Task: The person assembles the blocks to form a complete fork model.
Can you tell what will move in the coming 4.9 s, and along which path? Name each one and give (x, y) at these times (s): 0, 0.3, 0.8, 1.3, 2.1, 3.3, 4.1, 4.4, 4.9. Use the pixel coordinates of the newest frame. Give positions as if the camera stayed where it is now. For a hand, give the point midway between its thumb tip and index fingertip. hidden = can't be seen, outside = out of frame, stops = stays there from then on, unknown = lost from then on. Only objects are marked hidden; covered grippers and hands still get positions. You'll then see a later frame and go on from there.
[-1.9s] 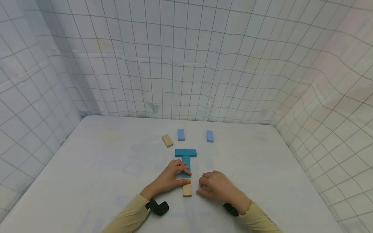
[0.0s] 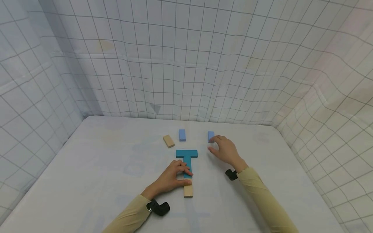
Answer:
light blue block: (211, 136) (211, 136) (210, 137) (211, 138) (211, 140) (209, 144) (203, 145) (200, 145) (199, 145)
right hand: (203, 145) (202, 140) (202, 139) (202, 141) (204, 143) (203, 146) (198, 146) (196, 146) (193, 146)

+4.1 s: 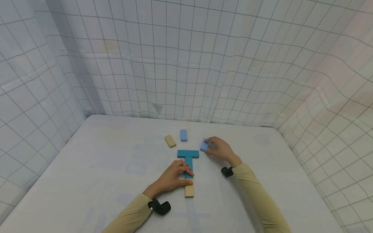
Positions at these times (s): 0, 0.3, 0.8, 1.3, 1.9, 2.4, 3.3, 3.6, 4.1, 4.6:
right hand: (199, 146) (197, 146) (195, 147) (193, 147) (194, 147) (194, 147) (194, 148) (194, 148) (193, 145) (185, 141)

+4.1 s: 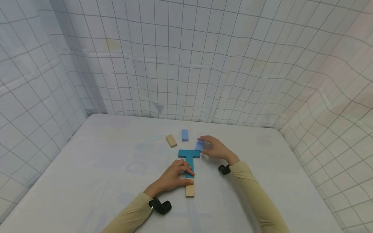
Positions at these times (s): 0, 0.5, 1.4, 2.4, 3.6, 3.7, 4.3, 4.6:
light blue block: (185, 135) (185, 135) (185, 135) (188, 137) (189, 142) stops
right hand: (195, 145) (187, 141) (180, 140) (183, 141) (185, 146) stops

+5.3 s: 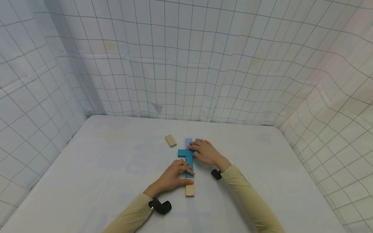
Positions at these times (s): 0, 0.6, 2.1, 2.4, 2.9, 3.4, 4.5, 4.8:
left hand: (188, 179) (188, 179) (188, 179) (188, 179) (188, 179) (188, 179) (188, 180) (186, 171)

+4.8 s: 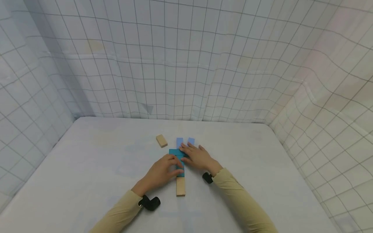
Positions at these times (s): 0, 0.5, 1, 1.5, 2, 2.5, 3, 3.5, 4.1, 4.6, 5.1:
natural wood block: (161, 140) (161, 140) (162, 141) (164, 141) (167, 141) (168, 142) stops
left hand: (176, 170) (156, 140) (155, 139) (158, 139) (159, 139) (161, 140) stops

